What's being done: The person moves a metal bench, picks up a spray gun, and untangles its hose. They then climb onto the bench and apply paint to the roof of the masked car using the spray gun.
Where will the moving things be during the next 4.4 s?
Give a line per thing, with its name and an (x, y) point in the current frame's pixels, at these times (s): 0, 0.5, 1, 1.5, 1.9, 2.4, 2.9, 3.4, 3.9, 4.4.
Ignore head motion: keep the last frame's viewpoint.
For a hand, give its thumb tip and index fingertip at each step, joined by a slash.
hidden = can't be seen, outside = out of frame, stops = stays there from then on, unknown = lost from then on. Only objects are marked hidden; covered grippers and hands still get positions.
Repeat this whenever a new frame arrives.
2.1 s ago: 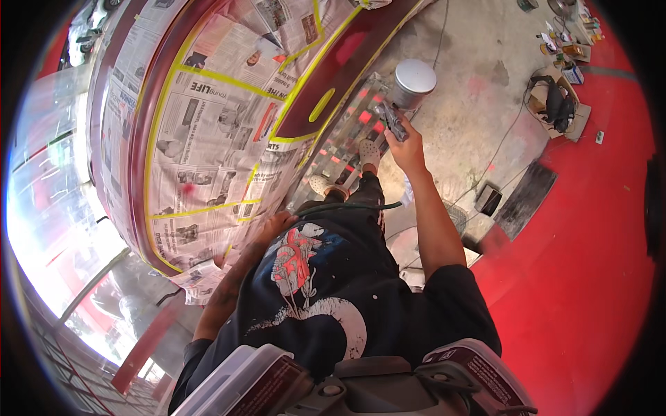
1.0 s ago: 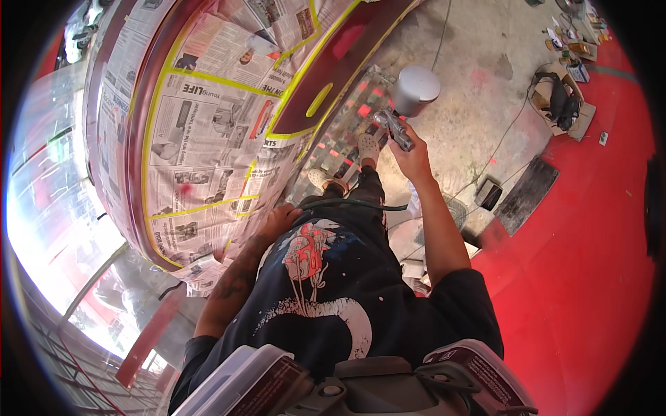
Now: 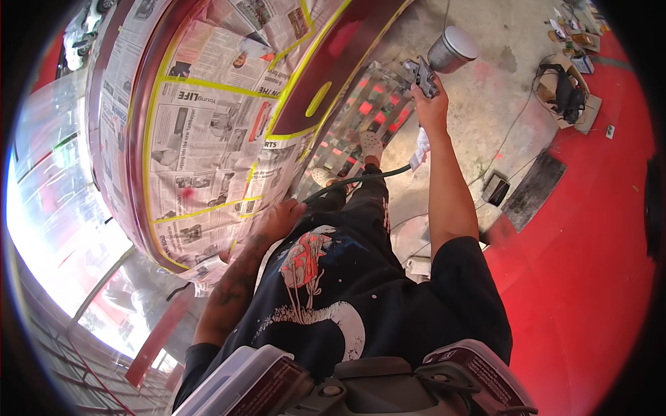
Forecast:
metal spray gun with paint cup: (430, 71) (443, 70) (415, 113) (443, 72) (419, 97) (436, 75) (429, 70) (404, 104) (397, 114) (405, 109)
long green air hose: (357, 179) (355, 175) (363, 205) (364, 180) (373, 204) (372, 192) (373, 192) (370, 207) stops
left hand: (303, 206)/(297, 212) (301, 205)/(294, 212) (309, 208)/(302, 212) (306, 200)/(301, 204) (317, 207)/(311, 208) (312, 204)/(307, 207) (314, 208)/(308, 210) stops
right hand: (413, 87)/(422, 71) (423, 82)/(433, 68) (403, 132)/(410, 112) (428, 90)/(436, 75) (411, 120)/(417, 99) (424, 94)/(431, 75) (415, 90)/(422, 69) (396, 127)/(399, 100) (389, 136)/(393, 110) (398, 130)/(402, 104)

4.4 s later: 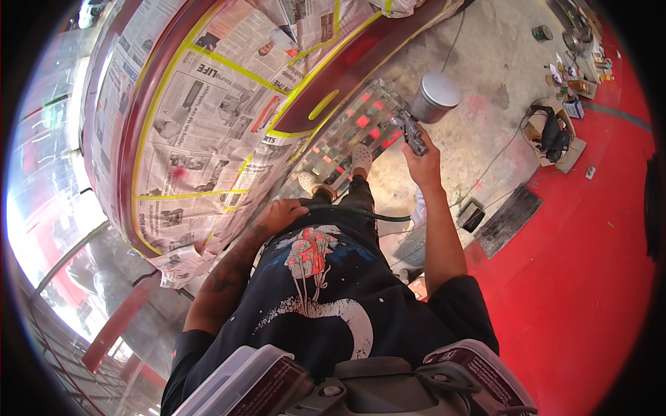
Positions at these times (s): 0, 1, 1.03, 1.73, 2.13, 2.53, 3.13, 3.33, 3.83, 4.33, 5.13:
metal spray gun with paint cup: (415, 126) (450, 86) (449, 86) (455, 98) (448, 102) (448, 94) (410, 131) (434, 125) (410, 181) (390, 208) (368, 202)
long green air hose: (360, 211) (363, 186) (363, 189) (367, 194) (367, 197) (368, 194) (357, 214) (346, 213) (363, 237) (336, 227) (300, 213)
left hand: (305, 211)/(300, 211) (303, 204)/(297, 207) (304, 204)/(298, 208) (307, 204)/(300, 207) (310, 204)/(302, 205) (312, 205)/(307, 206) (301, 215)/(296, 214) (289, 220)/(285, 221) (275, 228)/(276, 228) (277, 233)/(279, 230) (277, 235)/(279, 232)
right hand: (406, 143)/(414, 121) (435, 98)/(444, 86) (434, 98)/(442, 86) (439, 108)/(446, 98) (434, 115)/(443, 100) (431, 109)/(441, 93) (396, 152)/(403, 130) (412, 141)/(421, 129) (388, 194)/(401, 177) (367, 217)/(382, 204) (347, 214)/(359, 198)

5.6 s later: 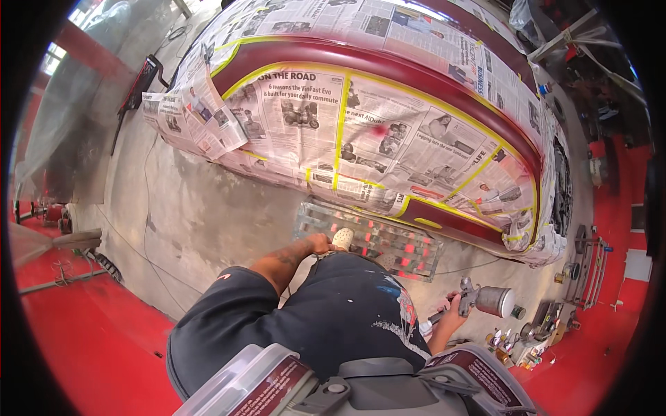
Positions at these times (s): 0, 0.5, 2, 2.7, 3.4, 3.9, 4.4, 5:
metal spray gun with paint cup: (473, 297) (472, 297) (465, 315) (479, 307) (487, 267) (499, 266) (508, 288) (510, 323)
long green air hose: (361, 256) (358, 256) (377, 262) (308, 249) hidden hidden hidden hidden
left hand: (336, 247)/(329, 246) (326, 244)/(318, 245) (323, 236)/(314, 238) (335, 235)/(323, 240) (402, 251)/(383, 253) (382, 256)/(367, 259) (393, 256)/(379, 256) (436, 293)/(441, 279)
right hand: (458, 296)/(461, 294) (457, 295)/(462, 292) (451, 310)/(458, 310) (466, 302)/(472, 302) (477, 282)/(491, 266) (489, 279)/(500, 264) (498, 290)/(505, 284) (507, 314)/(509, 315)

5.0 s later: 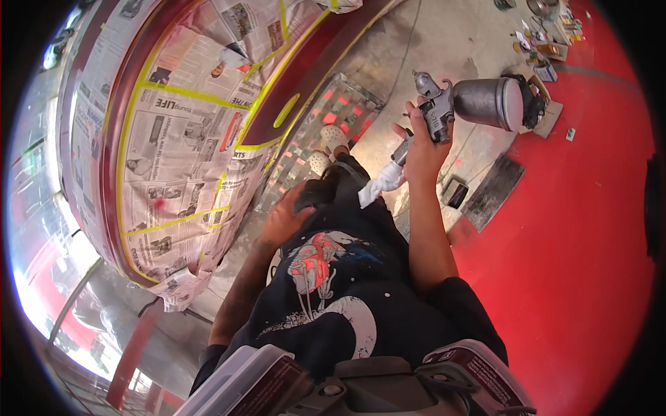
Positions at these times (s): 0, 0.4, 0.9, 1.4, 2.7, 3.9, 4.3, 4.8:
metal spray gun with paint cup: (445, 107) (511, 117) (487, 135) (496, 185) (547, 110) (561, 28) (562, 4) hidden
long green air hose: hidden (362, 177) (377, 173) (371, 165) (450, 49) outside outside outside
left hand: (312, 209)/(305, 186) (299, 192)/(296, 186) (348, 222)/(349, 221) (369, 217)/(369, 220) (438, 92)/(435, 98) outside outside outside
right hand: (418, 111)/(431, 98) (491, 120)/(504, 100) (478, 141)/(485, 131) (488, 191)/(493, 182) (541, 111)/(545, 107) (556, 25)/(559, 26) (557, 1)/(559, 2) unknown

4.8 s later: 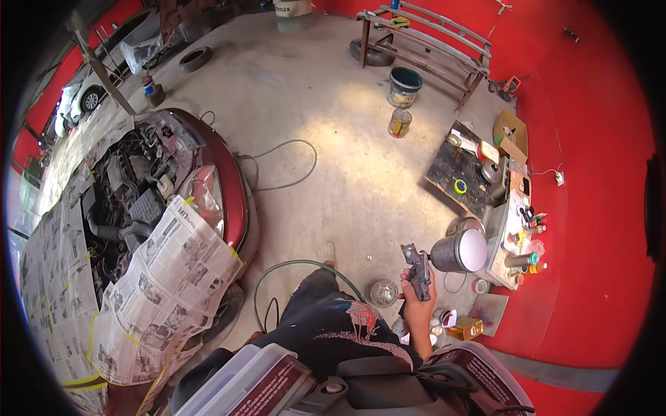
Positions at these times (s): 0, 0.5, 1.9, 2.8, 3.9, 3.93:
metal spray gun with paint cup: (425, 265) (423, 136) (336, 16) (250, 8) (222, 4) (220, 5)
long green air hose: (304, 261) (312, 111) (267, 69) (261, 70) (199, 58) (195, 58)
left hand: (269, 331)/(269, 334) (290, 157)/(292, 163) (274, 85)/(279, 92) (297, 58)/(305, 59) (214, 57)/(220, 59) (210, 57)/(216, 59)
right hand: (405, 282)/(419, 262) (408, 145)/(416, 139) (334, 21)/(336, 19) (255, 9)/(248, 10) (223, 8)/(221, 8) (221, 8)/(219, 9)

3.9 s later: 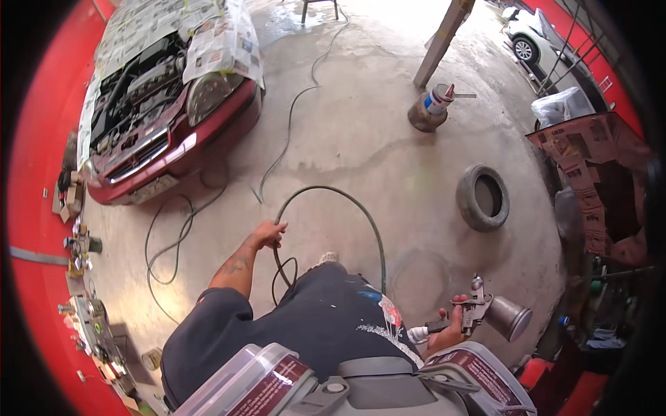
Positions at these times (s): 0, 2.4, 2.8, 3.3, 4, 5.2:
metal spray gun with paint cup: (480, 309) outside outside outside outside outside
long green air hose: (333, 189) (323, 49) outside outside outside outside
left hand: (283, 227)/(280, 237) (318, 47)/(320, 51) (323, 6)/(321, 10) (318, 24)/(318, 29) (305, 3)/(305, 6) outside
right hand: (457, 310)/(468, 300) outside outside outside outside outside

